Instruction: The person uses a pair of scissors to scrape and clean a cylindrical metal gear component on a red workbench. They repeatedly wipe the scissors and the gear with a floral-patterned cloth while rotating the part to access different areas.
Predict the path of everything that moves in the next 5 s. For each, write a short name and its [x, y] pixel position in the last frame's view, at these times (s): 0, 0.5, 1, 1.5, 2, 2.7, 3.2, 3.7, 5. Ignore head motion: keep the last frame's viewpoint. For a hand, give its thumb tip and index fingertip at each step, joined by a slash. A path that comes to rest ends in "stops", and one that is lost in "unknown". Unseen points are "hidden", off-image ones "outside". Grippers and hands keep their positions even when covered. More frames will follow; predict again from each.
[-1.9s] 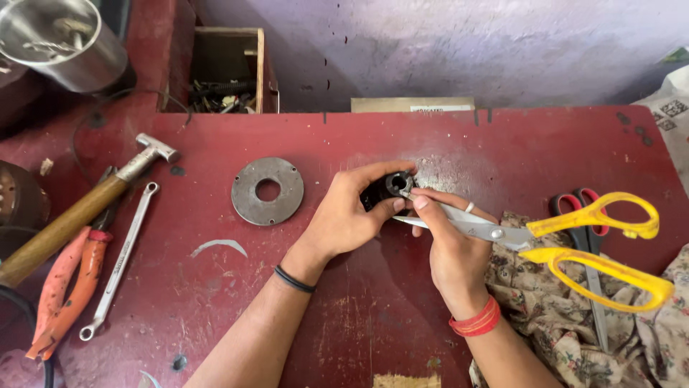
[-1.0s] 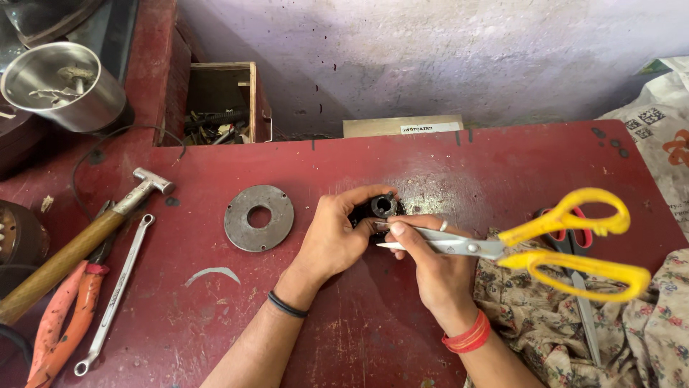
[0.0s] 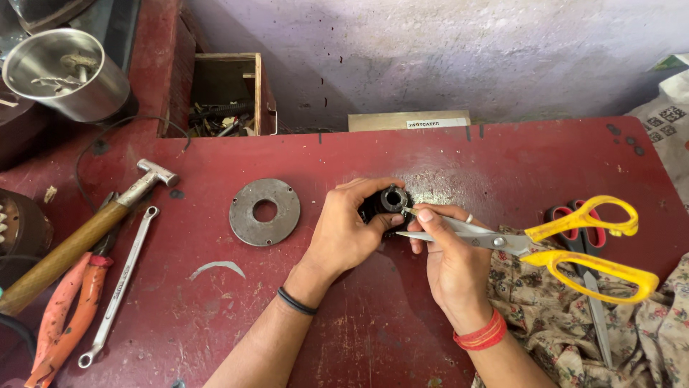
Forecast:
yellow-handled scissors: [522, 245] [527, 248] [524, 247] [518, 251] [515, 245] [513, 215] outside [632, 177] outside
floral-patterned cloth: [592, 323] [592, 323] [592, 323] [592, 323] [592, 323] [592, 323] [586, 364] [561, 349] [540, 350]
left hand: [402, 220]/[401, 183] [407, 211]/[399, 182] [403, 216]/[403, 178] [408, 216]/[403, 180] [409, 214]/[403, 177] [330, 145]/[432, 130] [491, 332]/[512, 320] [464, 265]/[482, 270] [462, 302]/[507, 305]
right hand: [427, 214]/[420, 209] [437, 212]/[428, 205] [434, 210]/[427, 202] [432, 212]/[428, 208] [438, 206]/[424, 209] [493, 272]/[512, 279] [571, 196]/[566, 204] [522, 213]/[525, 231] [620, 159]/[638, 165]

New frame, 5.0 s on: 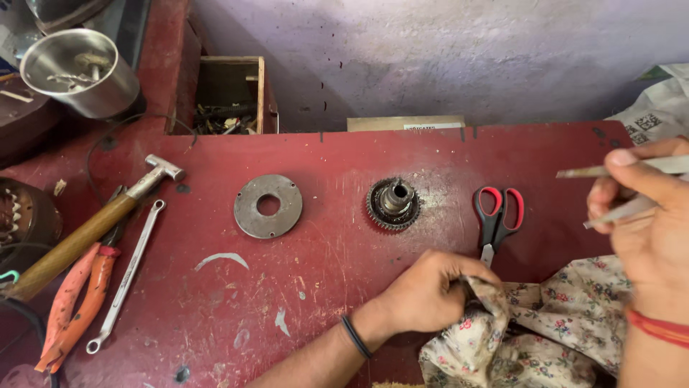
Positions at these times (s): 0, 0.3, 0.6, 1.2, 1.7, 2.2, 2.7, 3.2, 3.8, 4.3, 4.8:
yellow-handled scissors: [662, 172] [599, 179] [512, 195] [509, 183] [510, 187] [513, 202] [517, 215] [528, 231] [502, 245] [504, 247] [522, 208]
floral-patterned cloth: [527, 329] [569, 331] [456, 310] stops
left hand: [457, 293]/[498, 294] [458, 341]/[527, 337] [406, 195]/[383, 174] [404, 213]/[400, 178] [403, 213]/[399, 179] [402, 212]/[400, 178] [404, 213]/[398, 179] [404, 208]/[399, 172] [398, 199]/[395, 173] [398, 195]/[394, 170] [401, 200]/[398, 174]
right hand: [599, 153]/[615, 158] [494, 175]/[497, 169] [443, 188]/[435, 181] [437, 187]/[435, 179] [436, 192]/[434, 186] [435, 197]/[432, 191] [434, 204]/[434, 197] [435, 210]/[438, 198] [416, 202]/[418, 190] [418, 198]/[419, 188] [447, 193]/[447, 185]

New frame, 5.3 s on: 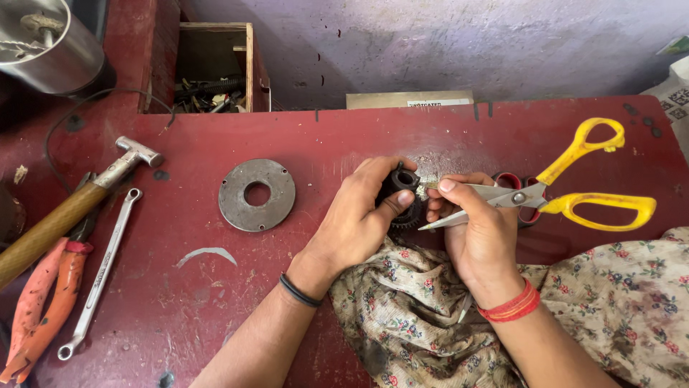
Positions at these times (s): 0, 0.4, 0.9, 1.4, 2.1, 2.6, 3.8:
yellow-handled scissors: [535, 195] [532, 191] [537, 193] [539, 197] [554, 206] [539, 211] [535, 274]
left hand: [410, 195]/[409, 165] [412, 200]/[413, 169] [413, 200]/[413, 167] [415, 194]/[411, 163] [425, 212]/[419, 173] [420, 203]/[414, 168] [416, 198]/[418, 168]
right hand: [450, 184]/[451, 182] [452, 185]/[453, 185] [454, 185]/[457, 188] [458, 186]/[462, 187] [452, 195]/[457, 188] [445, 192]/[446, 185] [436, 205]/[442, 203]

